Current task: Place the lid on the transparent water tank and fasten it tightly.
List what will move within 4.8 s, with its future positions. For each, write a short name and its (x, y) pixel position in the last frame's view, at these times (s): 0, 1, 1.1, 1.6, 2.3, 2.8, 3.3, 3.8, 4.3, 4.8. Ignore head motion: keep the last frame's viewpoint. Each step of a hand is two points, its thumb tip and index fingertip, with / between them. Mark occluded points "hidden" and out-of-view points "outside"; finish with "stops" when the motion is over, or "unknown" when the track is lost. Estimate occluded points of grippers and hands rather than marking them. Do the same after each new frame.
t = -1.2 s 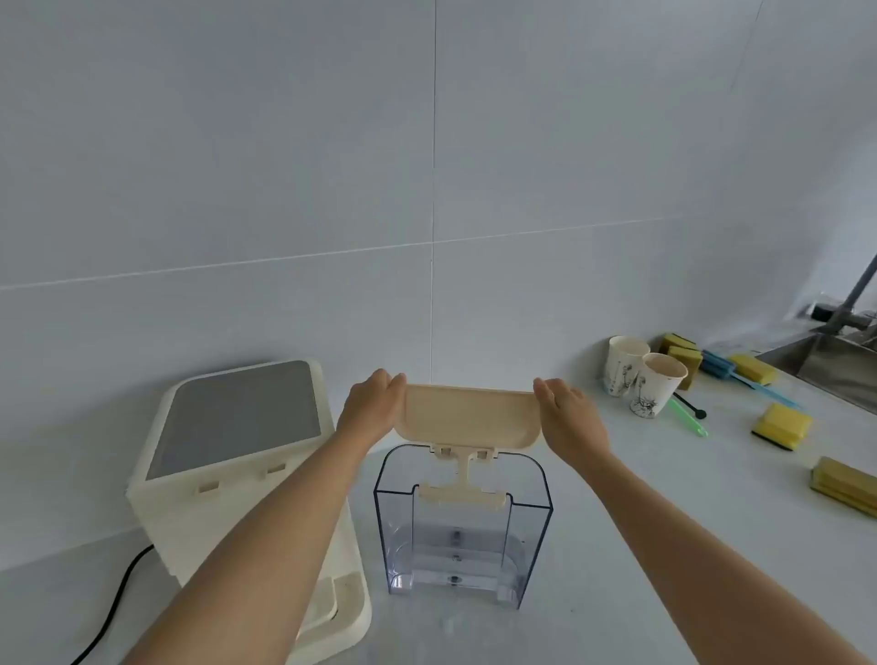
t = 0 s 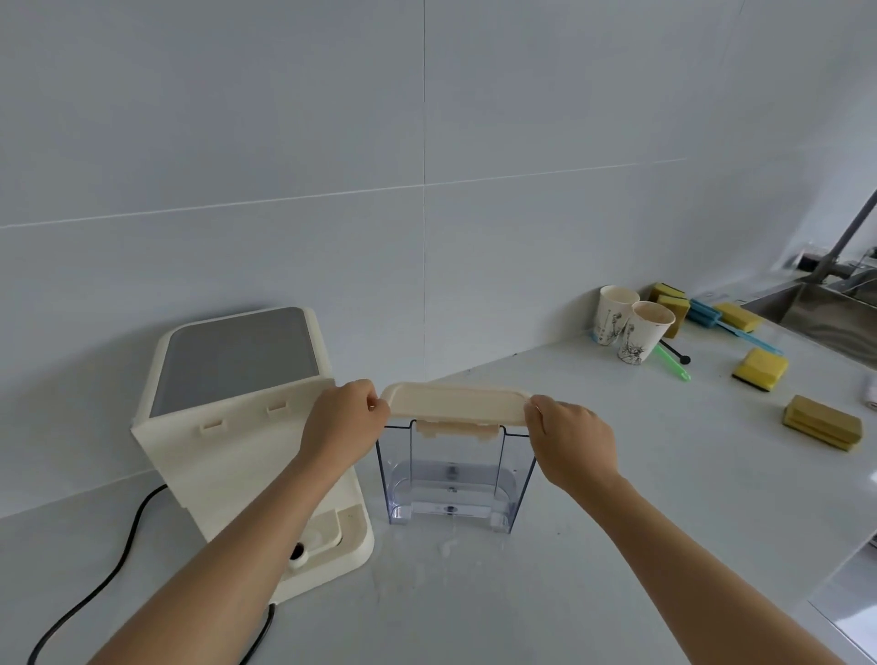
cream plastic tank lid: (456, 404) (453, 408) (454, 409) (456, 418) (456, 424) (457, 417) (458, 416) (446, 423) (443, 414) (447, 415)
transparent water tank: (455, 470) (454, 470) (454, 471) (454, 485) (456, 510) (460, 514) (461, 516) (447, 499) (448, 483) (447, 485)
left hand: (373, 399)/(370, 415) (424, 403)/(379, 422) (425, 407)/(378, 424) (420, 394)/(375, 398) (444, 373)/(434, 378) (494, 444)/(424, 418) (503, 462)/(438, 422) (451, 473)/(424, 421) (403, 449)/(380, 394) (412, 463)/(379, 397)
right hand: (537, 398)/(543, 425) (488, 398)/(501, 391) (489, 399)/(498, 402) (487, 436)/(501, 437) (451, 446)/(474, 460) (439, 379)/(446, 350) (422, 399)/(415, 357) (446, 399)/(458, 369) (469, 402)/(491, 380) (485, 443)/(516, 366)

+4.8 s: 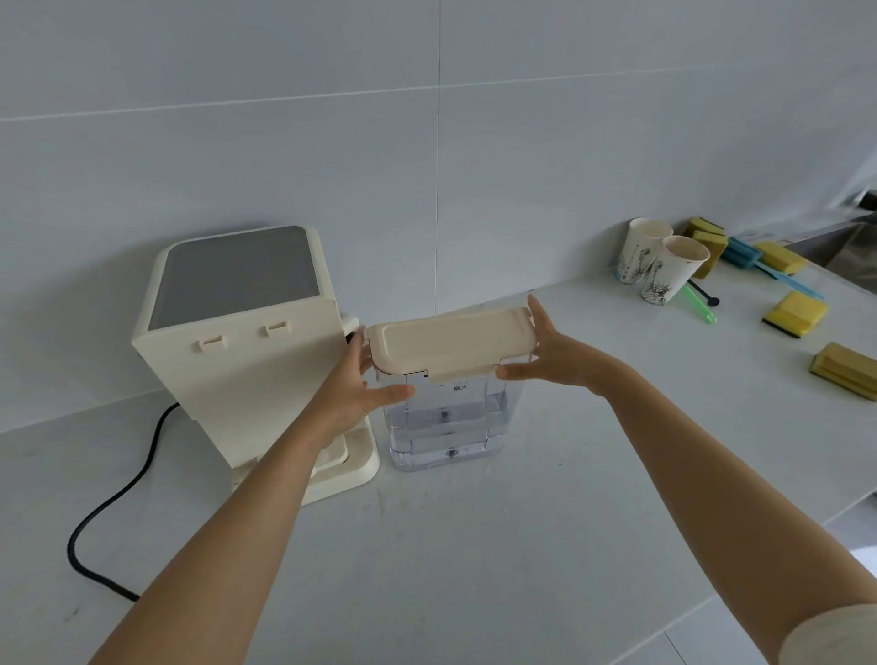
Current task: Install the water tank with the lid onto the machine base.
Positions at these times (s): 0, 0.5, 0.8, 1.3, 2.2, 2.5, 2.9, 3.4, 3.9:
cream plastic tank lid: (452, 343) (453, 342) (453, 338) (395, 296) (235, 302) (240, 305) (247, 311) (252, 328) (257, 340)
transparent water tank: (449, 411) (450, 411) (450, 408) (405, 387) (260, 403) (262, 401) (268, 404) (271, 415) (274, 420)
left hand: (414, 388)/(383, 322) (424, 424)/(396, 381) (426, 419)/(395, 383) (368, 409)/(347, 362) (199, 436)/(198, 379) (204, 434)/(204, 383) (213, 434)/(213, 386) (224, 444)/(210, 411) (228, 451)/(215, 423)
right hand: (490, 373)/(528, 296) (487, 417)/(508, 351) (487, 415)/(504, 362) (449, 392)/(461, 335) (308, 410)/(322, 338) (310, 411)/(328, 343) (312, 413)/(328, 347) (315, 421)/(331, 359) (316, 428)/(333, 366)

